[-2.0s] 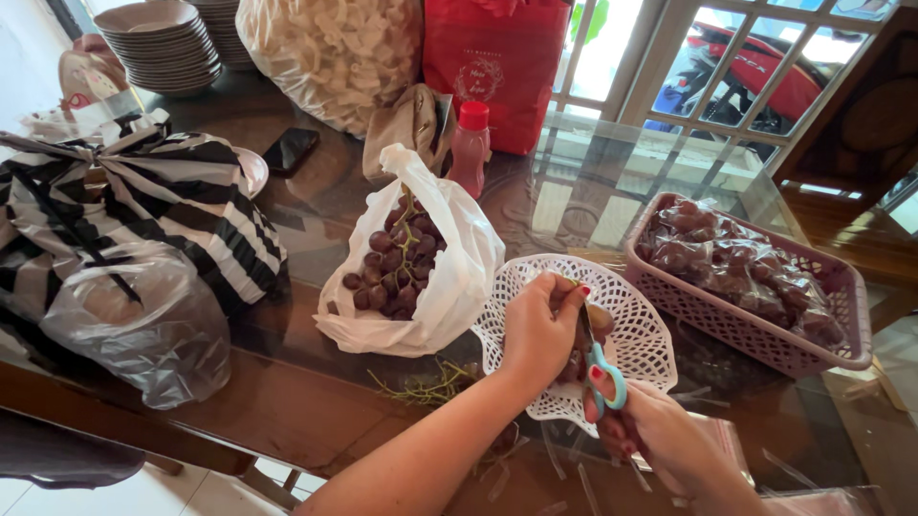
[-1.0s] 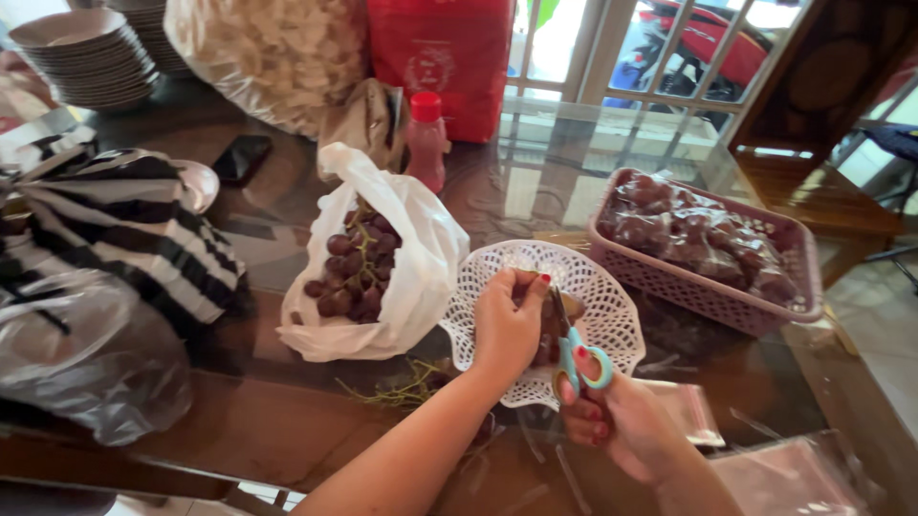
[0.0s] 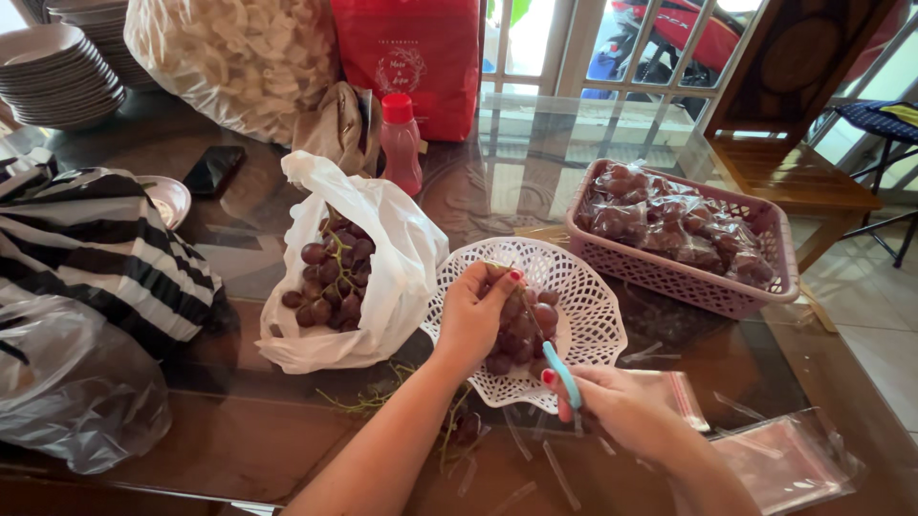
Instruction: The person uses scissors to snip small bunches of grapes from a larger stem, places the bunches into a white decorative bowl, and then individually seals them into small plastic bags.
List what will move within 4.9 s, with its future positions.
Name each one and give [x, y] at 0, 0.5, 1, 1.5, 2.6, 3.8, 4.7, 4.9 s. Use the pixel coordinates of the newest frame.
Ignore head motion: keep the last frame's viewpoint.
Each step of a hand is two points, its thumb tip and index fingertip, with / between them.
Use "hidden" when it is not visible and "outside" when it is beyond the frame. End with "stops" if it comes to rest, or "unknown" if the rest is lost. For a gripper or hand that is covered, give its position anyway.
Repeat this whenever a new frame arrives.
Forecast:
light blue scissors: [552, 358] [553, 365] [566, 351] [603, 334] [621, 346] [579, 341] [600, 309] [593, 308]
red grape bunch on stem: [521, 315] [529, 320] [536, 328] [557, 329] [578, 307] [532, 299] [540, 315] [545, 316]
left hand: [512, 277]/[514, 285] [527, 287]/[528, 288] [532, 331]/[531, 277] [532, 320]/[546, 299] [577, 287]/[563, 245] [532, 270]/[512, 245] [552, 300]/[542, 269] [554, 312]/[555, 311]
right hand: [561, 377]/[566, 414] [560, 389]/[578, 420] [582, 366]/[589, 411] [606, 348]/[596, 384] [619, 372]/[618, 400] [596, 347]/[581, 395] [571, 328]/[569, 316] [569, 326]/[567, 318]

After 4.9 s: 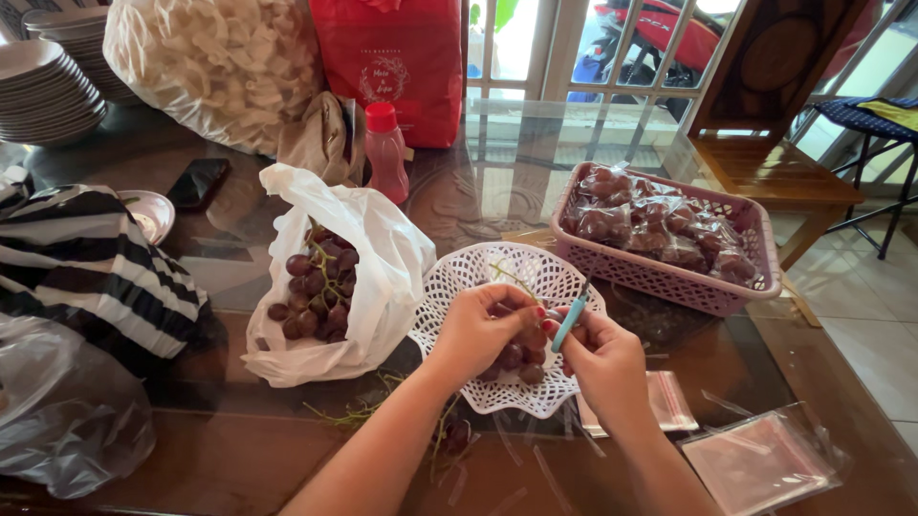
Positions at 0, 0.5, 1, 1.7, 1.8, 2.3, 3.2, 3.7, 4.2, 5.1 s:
light blue scissors: [575, 308] [532, 347] [538, 335] [542, 343] [543, 340] [558, 329] [538, 338] [544, 336] [541, 466] [563, 432]
red grape bunch on stem: [528, 318] [508, 294] [515, 295] [512, 288] [516, 288] [521, 289] [511, 289] [510, 294] [515, 354] hidden
left hand: [536, 313]/[537, 313] [503, 279]/[501, 285] [506, 289]/[506, 286] [509, 278]/[508, 279] [514, 281]/[512, 283] [518, 281]/[518, 283] [505, 282]/[504, 285] [506, 290]/[503, 292] [484, 381]/[486, 377] [521, 330]/[512, 327]
right hand: [552, 327]/[551, 319] [540, 363]/[533, 405] [542, 350]/[546, 388] [562, 346]/[549, 399] [562, 344]/[549, 394] [564, 338]/[560, 377] [567, 331]/[548, 389] [551, 347]/[551, 387] [566, 485]/[576, 466] [573, 460]/[581, 465]

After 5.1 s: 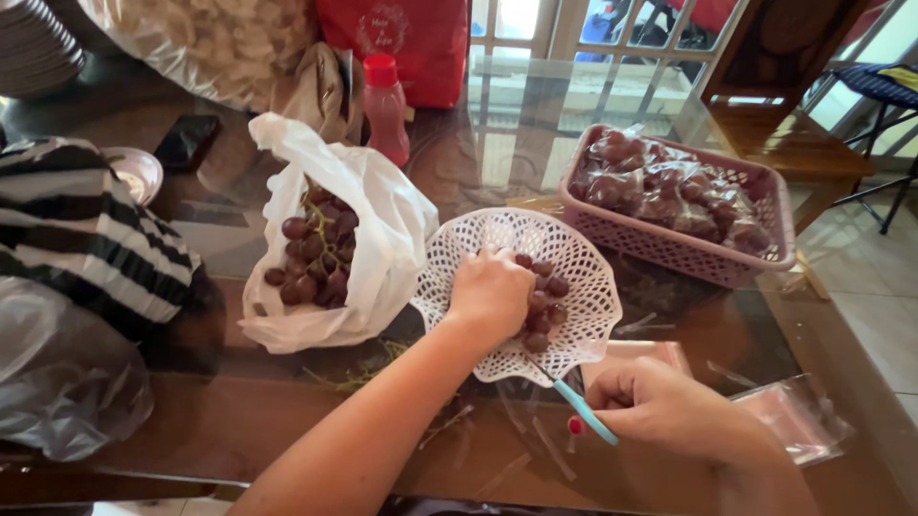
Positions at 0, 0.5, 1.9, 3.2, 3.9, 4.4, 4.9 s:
light blue scissors: [568, 396] [569, 333] [544, 329] [558, 320] [535, 331] stops
left hand: [526, 294]/[518, 291] [509, 274]/[513, 274] [503, 269]/[504, 264] [500, 263]/[502, 258] [493, 255]/[489, 256] [507, 264]/[501, 264] [507, 263]/[504, 261]
right hand: [578, 423]/[585, 428] [571, 341]/[575, 382] [553, 336]/[554, 377] [582, 310]/[579, 362] [544, 340]/[544, 389] [535, 348]/[538, 385] [549, 337]/[545, 383]

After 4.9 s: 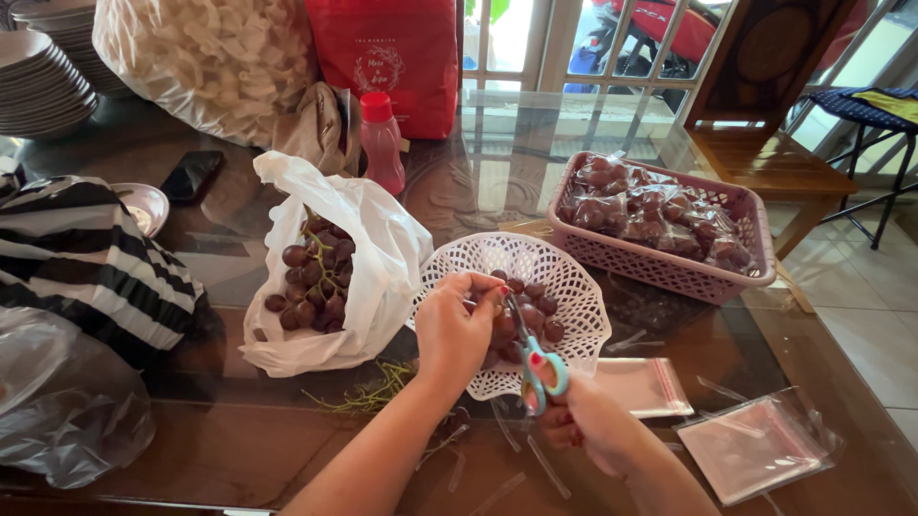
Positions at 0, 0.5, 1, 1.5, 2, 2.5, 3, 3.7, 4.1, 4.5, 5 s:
light blue scissors: [532, 353] [529, 368] [525, 365] [527, 366] [526, 391] [538, 342] [535, 332] [547, 337] [542, 337] [544, 349] [549, 346]
left hand: [498, 289]/[495, 287] [502, 291]/[501, 285] [506, 295]/[505, 289] [508, 294]/[506, 290] [510, 297]/[512, 292] [497, 274]/[498, 274] [508, 276]/[510, 277] [499, 270]/[504, 268] [505, 278]/[510, 278] [493, 272]/[499, 272] [489, 264]/[493, 265]
right hand: [541, 360]/[539, 406] [523, 385]/[546, 412] [532, 389]/[558, 400] [531, 387]/[562, 397] [550, 416]/[566, 408] [564, 325]/[556, 386] [566, 317]/[556, 371] [571, 324]/[562, 381] [565, 324]/[552, 379] [577, 338]/[575, 397] [567, 344]/[564, 395]

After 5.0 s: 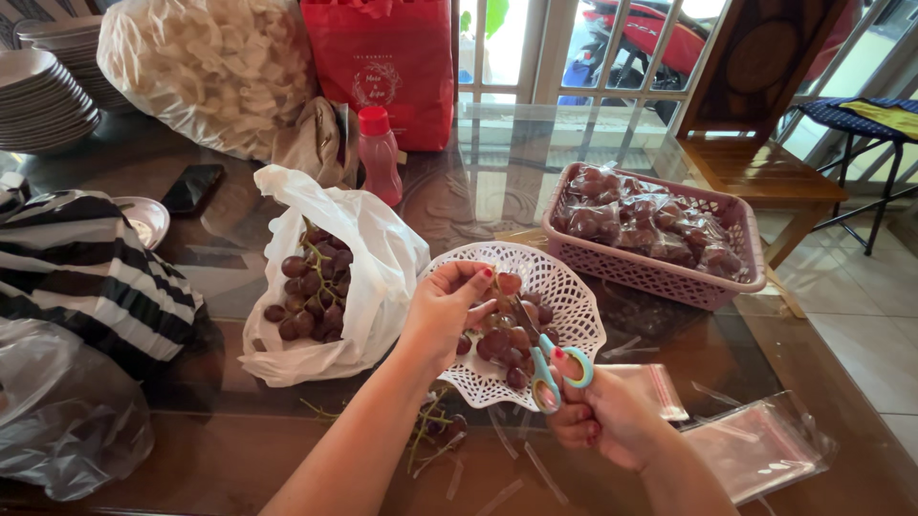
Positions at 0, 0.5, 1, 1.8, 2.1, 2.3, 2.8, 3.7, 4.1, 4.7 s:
light blue scissors: [544, 354] [531, 347] [530, 352] [539, 346] [544, 351] [524, 359] [517, 358] [536, 351] [536, 347] [535, 357]
red grape bunch on stem: [498, 312] [498, 310] [492, 308] [496, 309] [484, 300] [480, 296] [488, 297] [484, 294] stops
left hand: [484, 273]/[488, 275] [489, 275]/[494, 276] [481, 270]/[485, 270] [479, 275]/[483, 275] [467, 265]/[471, 266] [465, 262]/[471, 263] [473, 267]/[475, 268] [469, 264]/[471, 266] [470, 265]/[474, 267] [461, 261]/[464, 261]
right hand: [562, 352]/[559, 403] [538, 356]/[535, 397] [543, 358]/[535, 401] [570, 338]/[564, 394] [568, 346]/[560, 402] [541, 361]/[537, 401] [524, 372]/[526, 410] [567, 335]/[559, 391] [570, 330]/[569, 384] [566, 340]/[559, 401]

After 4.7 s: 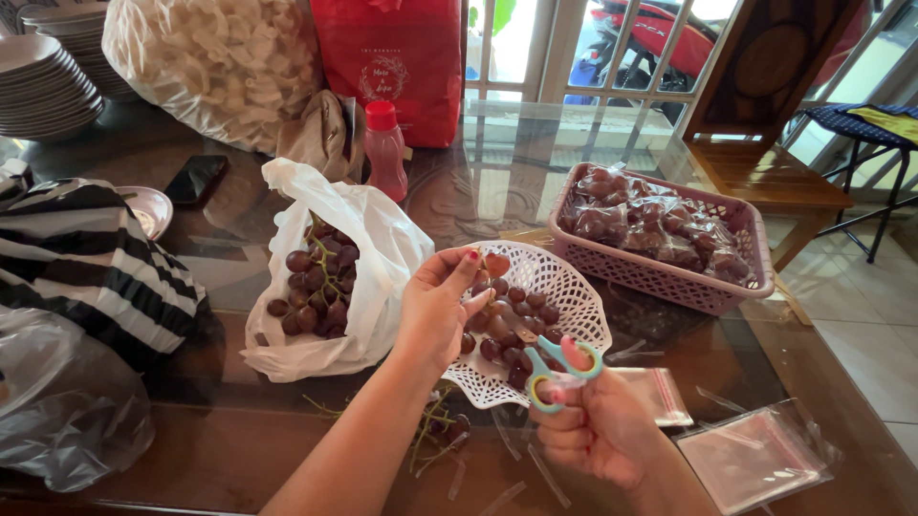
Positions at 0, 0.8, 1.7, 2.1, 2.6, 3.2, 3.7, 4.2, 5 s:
red grape bunch on stem: [486, 288] [497, 285] [492, 305] [497, 303] [508, 304] [508, 308] [516, 316] [405, 407] hidden
left hand: [468, 258]/[472, 257] [484, 263]/[489, 265] [472, 291]/[478, 294] [467, 288]/[472, 288] [480, 291]/[488, 292] [486, 291]/[490, 299] [503, 304]/[502, 307] [430, 308]/[425, 304] [480, 363]/[461, 342]
right hand: [573, 340]/[566, 401] [559, 337]/[551, 393] [559, 373]/[554, 425] [552, 375]/[553, 431] [556, 359]/[546, 418] [576, 345]/[578, 406] [571, 339]/[572, 398] [561, 359]/[556, 404] [538, 364]/[540, 414]

